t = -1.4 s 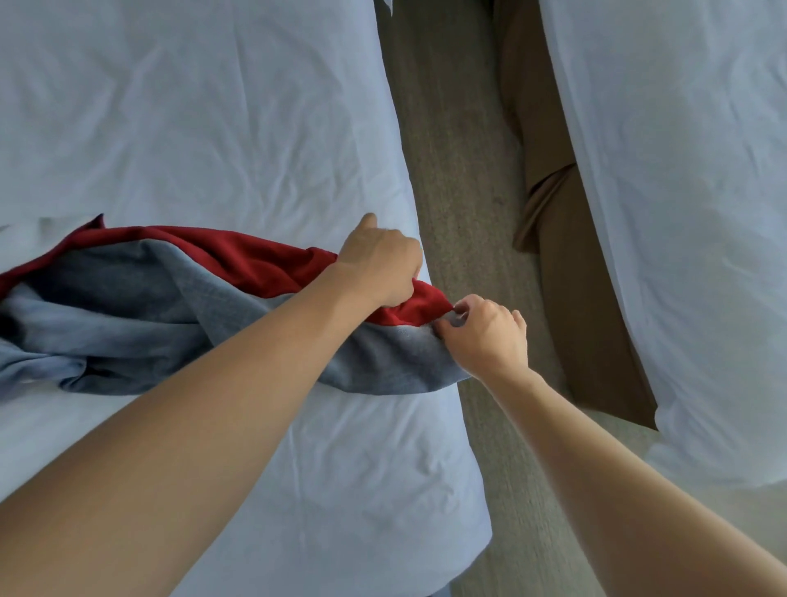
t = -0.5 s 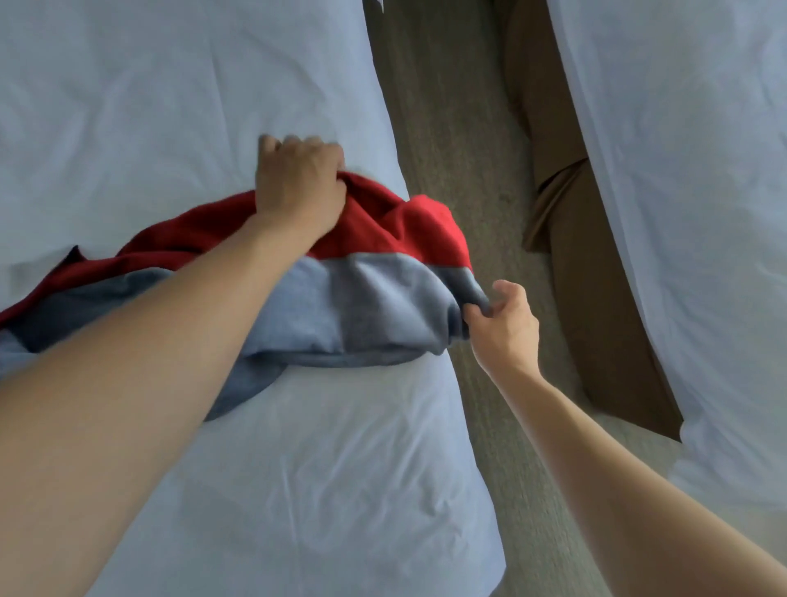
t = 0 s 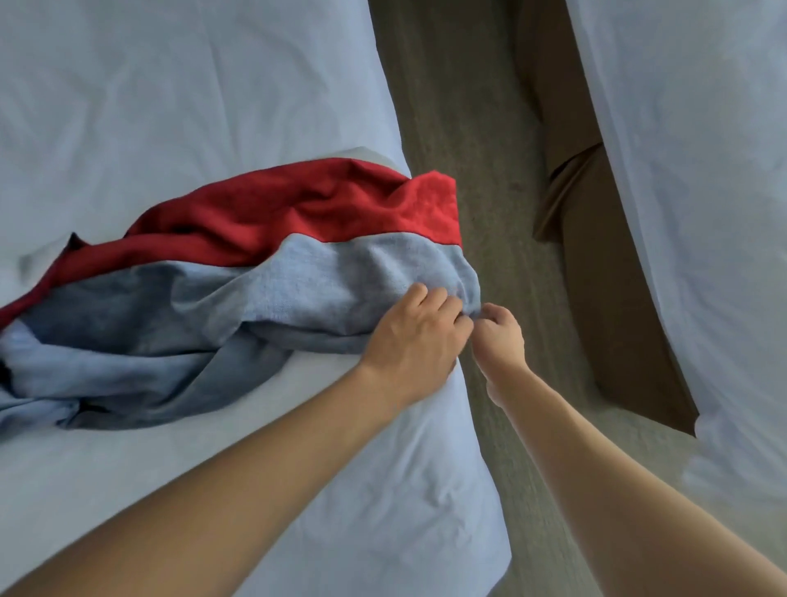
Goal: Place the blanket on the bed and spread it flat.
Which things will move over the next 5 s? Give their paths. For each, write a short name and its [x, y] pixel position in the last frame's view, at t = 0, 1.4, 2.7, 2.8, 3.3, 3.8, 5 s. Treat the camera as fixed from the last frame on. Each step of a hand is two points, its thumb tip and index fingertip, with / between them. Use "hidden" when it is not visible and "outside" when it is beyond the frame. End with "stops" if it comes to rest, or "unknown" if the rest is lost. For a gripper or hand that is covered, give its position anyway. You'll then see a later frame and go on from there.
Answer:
blue-gray blanket with red stripe: [203, 295] [215, 309] [160, 346] [122, 356] [11, 392] [2, 422] outside
left hand: [449, 341]/[451, 339] [461, 350]/[446, 335] [392, 415]/[383, 421] [312, 416]/[303, 418] [236, 457]/[230, 463] [261, 471]/[250, 478] [214, 540]/[212, 527]
right hand: [466, 322]/[469, 307] [482, 380]/[475, 365] [432, 407]/[432, 405] [362, 421]/[362, 421] [339, 403]/[342, 402] [302, 446]/[311, 438] [323, 492]/[325, 498]

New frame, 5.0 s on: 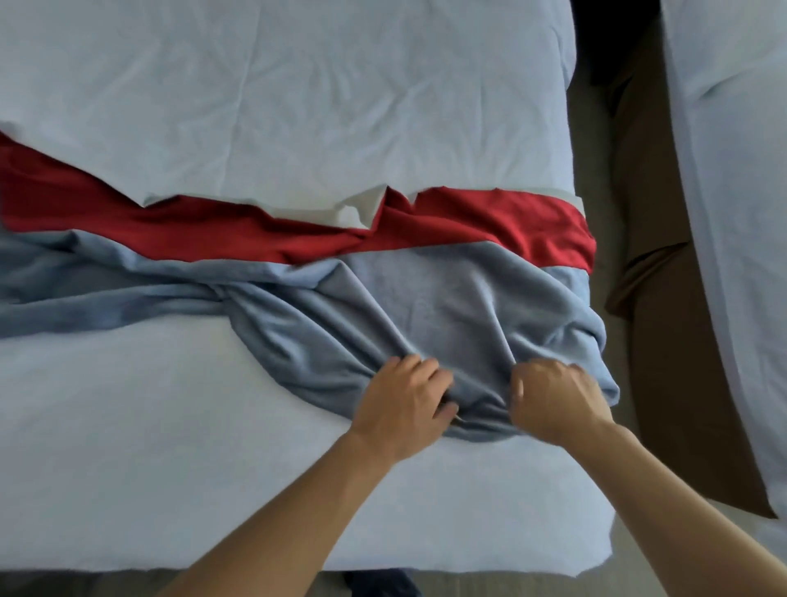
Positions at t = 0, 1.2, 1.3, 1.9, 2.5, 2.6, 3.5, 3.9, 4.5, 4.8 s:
blue-gray blanket with red stripe: [271, 283] [203, 245] [204, 244] [241, 231] [310, 228] [325, 222] [267, 245] [164, 213] [123, 213] [123, 208]
left hand: [446, 399]/[438, 393] [154, 120]/[163, 122] [182, 129]/[190, 124] [309, 141]/[318, 130] [491, 170]/[487, 178] [510, 162]/[508, 169] [303, 155]/[304, 132] [57, 101]/[66, 97] outside outside
right hand: [525, 393]/[527, 398] [342, 155]/[339, 154] [335, 148]/[334, 148] [391, 153]/[388, 153] [569, 190]/[562, 193] [580, 185]/[575, 185] [398, 161]/[396, 145] [193, 132]/[195, 119] [119, 107]/[121, 108] [108, 91]/[118, 100]

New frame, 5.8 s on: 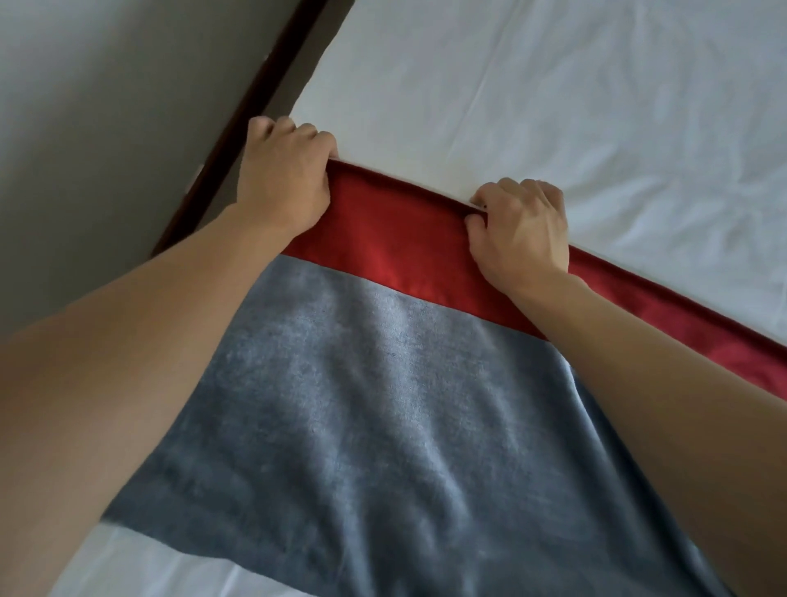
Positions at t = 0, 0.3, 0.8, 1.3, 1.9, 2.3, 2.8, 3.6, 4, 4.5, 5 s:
blue-gray blanket with red stripe: [529, 437] [520, 429] [439, 386] [487, 435] [660, 506] [715, 573] outside outside [562, 582] [430, 534] [477, 559]
left hand: [308, 156]/[321, 154] [298, 161]/[308, 142] [228, 236]/[231, 242] [258, 278]/[255, 264] [483, 554]/[476, 526] outside outside outside [184, 548]/[191, 531] [89, 473]/[101, 468] [188, 539]/[186, 522]
right hand: [488, 211]/[487, 210] [473, 197]/[467, 187] [325, 157]/[333, 163] [377, 246]/[370, 218] [578, 532]/[563, 517] outside outside outside outside/[305, 589] [195, 518]/[177, 531] [291, 578]/[284, 567]

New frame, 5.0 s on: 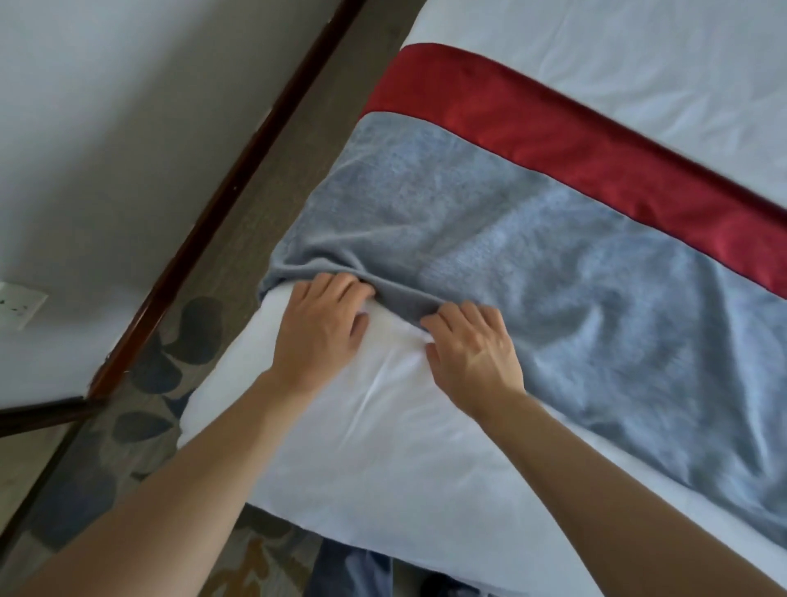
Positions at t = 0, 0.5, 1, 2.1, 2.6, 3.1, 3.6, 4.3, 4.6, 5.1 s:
blue-gray blanket with red stripe: [603, 277] [600, 279] [633, 297] [775, 371] [768, 366] [770, 379] [774, 377] outside outside outside
left hand: [363, 311]/[362, 298] [381, 285]/[375, 289] [388, 359]/[393, 346] [634, 435]/[642, 441] [669, 440]/[658, 435] [676, 496]/[670, 496] [776, 548]/outside outside outside outside
right hand: [443, 337]/[435, 333] [450, 321]/[444, 328] [444, 362]/[437, 368] [755, 486]/[737, 479] [746, 486]/[735, 494] [749, 537]/[733, 530] outside outside outside outside

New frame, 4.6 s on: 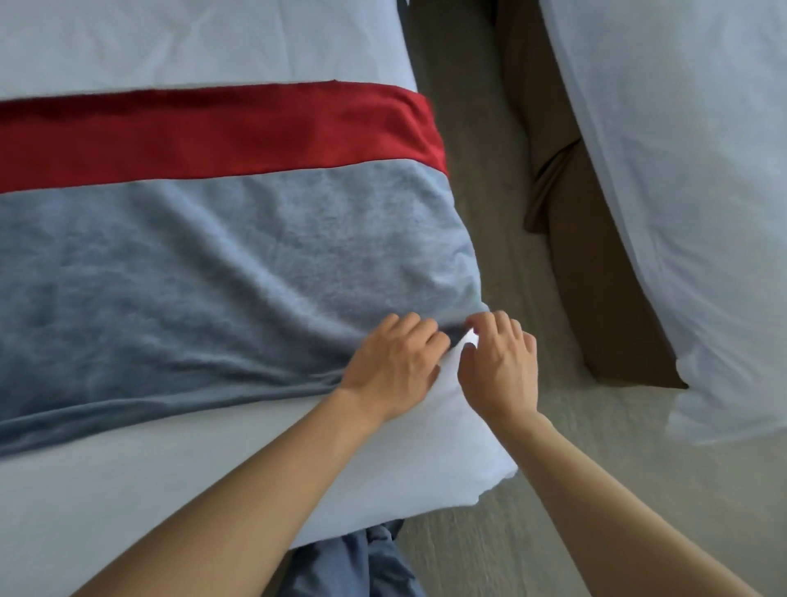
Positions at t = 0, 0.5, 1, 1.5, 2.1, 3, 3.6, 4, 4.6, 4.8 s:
blue-gray blanket with red stripe: [172, 246] [275, 233] [357, 226] [334, 226] [322, 223] [309, 231] [196, 249] [55, 263] outside outside
left hand: [432, 358]/[430, 354] [485, 298]/[478, 306] [481, 307]/[490, 313] [494, 325]/[491, 331] [488, 318]/[473, 320] [458, 350]/[469, 351] [429, 361]/[432, 312] [307, 338]/[293, 295] [180, 308]/[173, 255] [132, 312]/[123, 264]
right hand: [478, 350]/[471, 332] [482, 319]/[483, 326] [524, 321]/[521, 316] [495, 336]/[492, 337] [484, 348]/[483, 345] [516, 360]/[516, 364] [469, 343]/[465, 320] [323, 336]/[311, 295] [179, 286]/[177, 237] [162, 310]/[158, 265]

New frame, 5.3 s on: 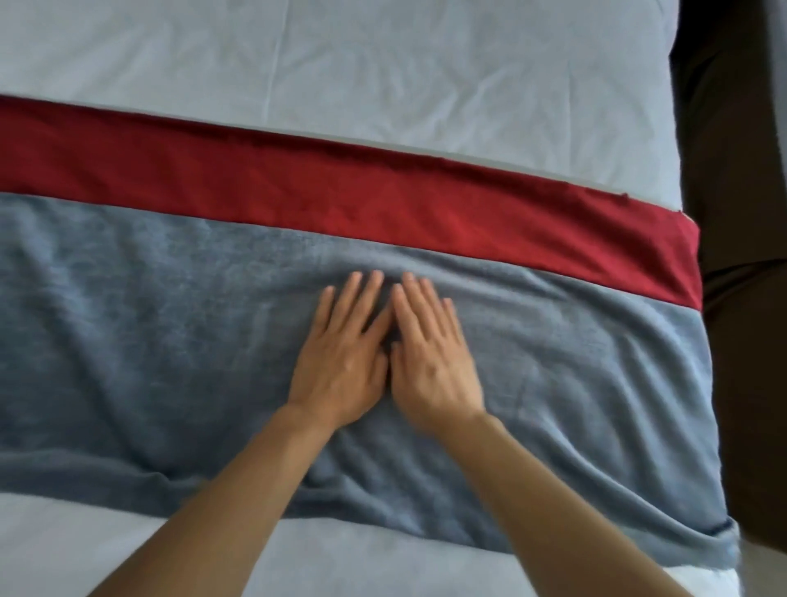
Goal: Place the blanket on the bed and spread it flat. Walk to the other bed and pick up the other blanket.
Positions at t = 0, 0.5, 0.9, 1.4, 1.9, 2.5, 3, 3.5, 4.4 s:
blue-gray blanket with red stripe: [264, 320] [326, 321] [334, 334] [669, 314] stops
left hand: [375, 340]/[380, 288] [235, 285]/[247, 228] [53, 228]/[47, 180] [213, 271]/[219, 207] unknown
right hand: [407, 337]/[408, 285] [266, 278]/[268, 227] [354, 250]/[390, 220] [301, 260]/[327, 206] unknown

